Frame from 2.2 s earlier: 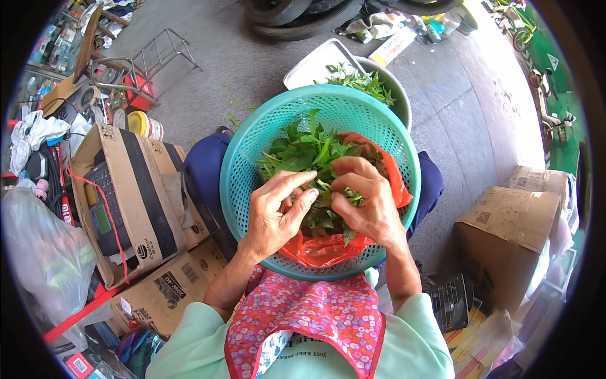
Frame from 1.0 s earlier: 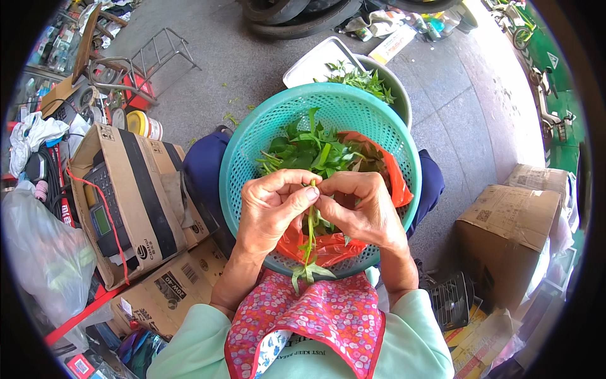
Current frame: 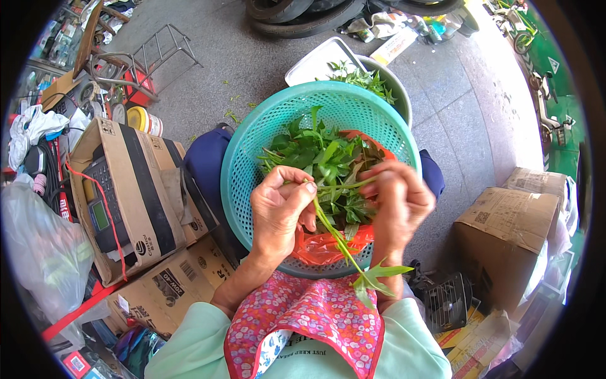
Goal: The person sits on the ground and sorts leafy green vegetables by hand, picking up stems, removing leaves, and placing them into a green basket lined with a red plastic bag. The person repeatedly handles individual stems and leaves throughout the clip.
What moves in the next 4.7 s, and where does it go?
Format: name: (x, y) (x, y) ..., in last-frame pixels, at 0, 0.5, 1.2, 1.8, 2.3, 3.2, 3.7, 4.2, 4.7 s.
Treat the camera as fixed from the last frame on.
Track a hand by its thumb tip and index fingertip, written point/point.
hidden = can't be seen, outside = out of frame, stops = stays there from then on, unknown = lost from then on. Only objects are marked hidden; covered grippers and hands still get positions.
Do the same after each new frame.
leafy green stem: (341, 242) (322, 208) (408, 151) hidden hidden hidden hidden hidden hidden
leafy green stem: hidden hidden hidden hidden (317, 196) (318, 197) (326, 215) (316, 210) (331, 221)
left hand: (310, 183)/(306, 181) (315, 197)/(304, 197) (287, 184)/(294, 193) (250, 155)/(248, 147) (278, 199)/(278, 193) (299, 196)/(296, 189) (314, 203)/(306, 200) (310, 184)/(305, 189) (285, 175)/(285, 187)
right hand: (387, 177)/(379, 172) (331, 220)/(335, 202) (461, 144)/(457, 129) (379, 118)/(382, 101) (347, 202)/(343, 179) (323, 210)/(319, 186) (318, 215)/(315, 198) (314, 199)/(316, 186) (466, 170)/(461, 155)

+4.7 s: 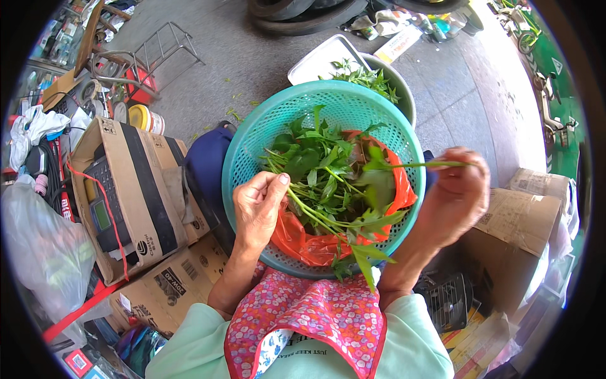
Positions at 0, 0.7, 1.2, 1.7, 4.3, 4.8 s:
leafy green stem: (331, 223) (314, 199) (324, 200) (316, 207) hidden hidden
leafy green stem: hidden hidden hidden hidden (349, 170) (331, 203)
left hand: (286, 176)/(286, 188) (277, 177)/(280, 186) (304, 217)/(299, 210) (303, 203)/(307, 210) (226, 117)/(221, 104) (314, 192)/(313, 185)
right hand: (467, 173)/(462, 157) (305, 218)/(311, 210) (309, 231)/(319, 219) (327, 209)/(323, 196) (357, 167)/(357, 159) (333, 210)/(328, 208)

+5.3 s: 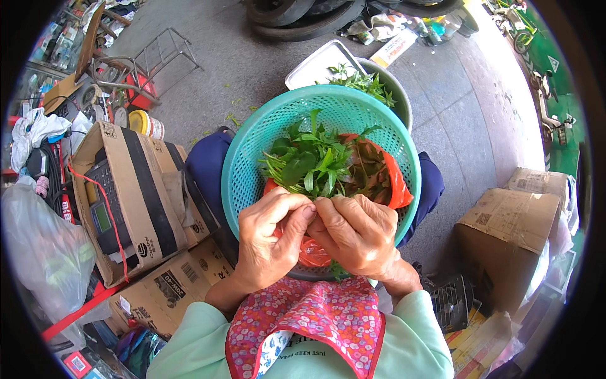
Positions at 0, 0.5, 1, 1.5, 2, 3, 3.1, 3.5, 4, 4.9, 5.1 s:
leafy green stem: (313, 202) (413, 152) (391, 90) hidden hidden hidden hidden hidden hidden hidden hidden
leafy green stem: hidden hidden hidden hidden (315, 208) (328, 228) (336, 241) (350, 249) (345, 247) (424, 131) (398, 75)
left hand: (311, 205)/(309, 206) (258, 189)/(261, 186) (208, 141)/(206, 129) (286, 198)/(286, 193) (301, 209)/(292, 203) (315, 203)/(308, 201) (322, 205)/(314, 202) (316, 217)/(308, 216) (311, 197)/(310, 206) (309, 217)/(304, 221) (300, 233)/(295, 229)
right hand: (319, 215)/(325, 199) (490, 184)/(493, 158) (387, 126)/(391, 111) (332, 194)/(330, 166) (315, 224)/(310, 181) (341, 208)/(336, 192) (327, 214)/(326, 205) (319, 228)/(329, 224) (414, 163)/(406, 157) (431, 89)/(436, 79) (391, 67)/(395, 52)

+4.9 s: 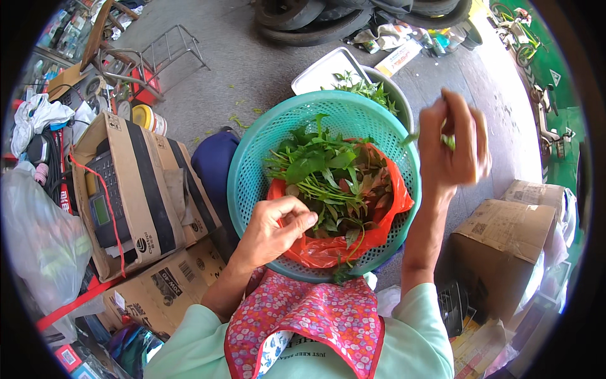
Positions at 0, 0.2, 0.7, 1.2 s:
leafy green stem: (431, 140) (407, 85) hidden hidden
leafy green stem: hidden hidden (324, 190) (347, 162)
left hand: (314, 219)/(309, 222) (303, 235)/(298, 231) (222, 130)/(220, 118) (258, 144)/(257, 135)
right hand: (439, 101)/(446, 92) (401, 77)/(405, 64) (333, 199)/(337, 196) (366, 175)/(366, 160)

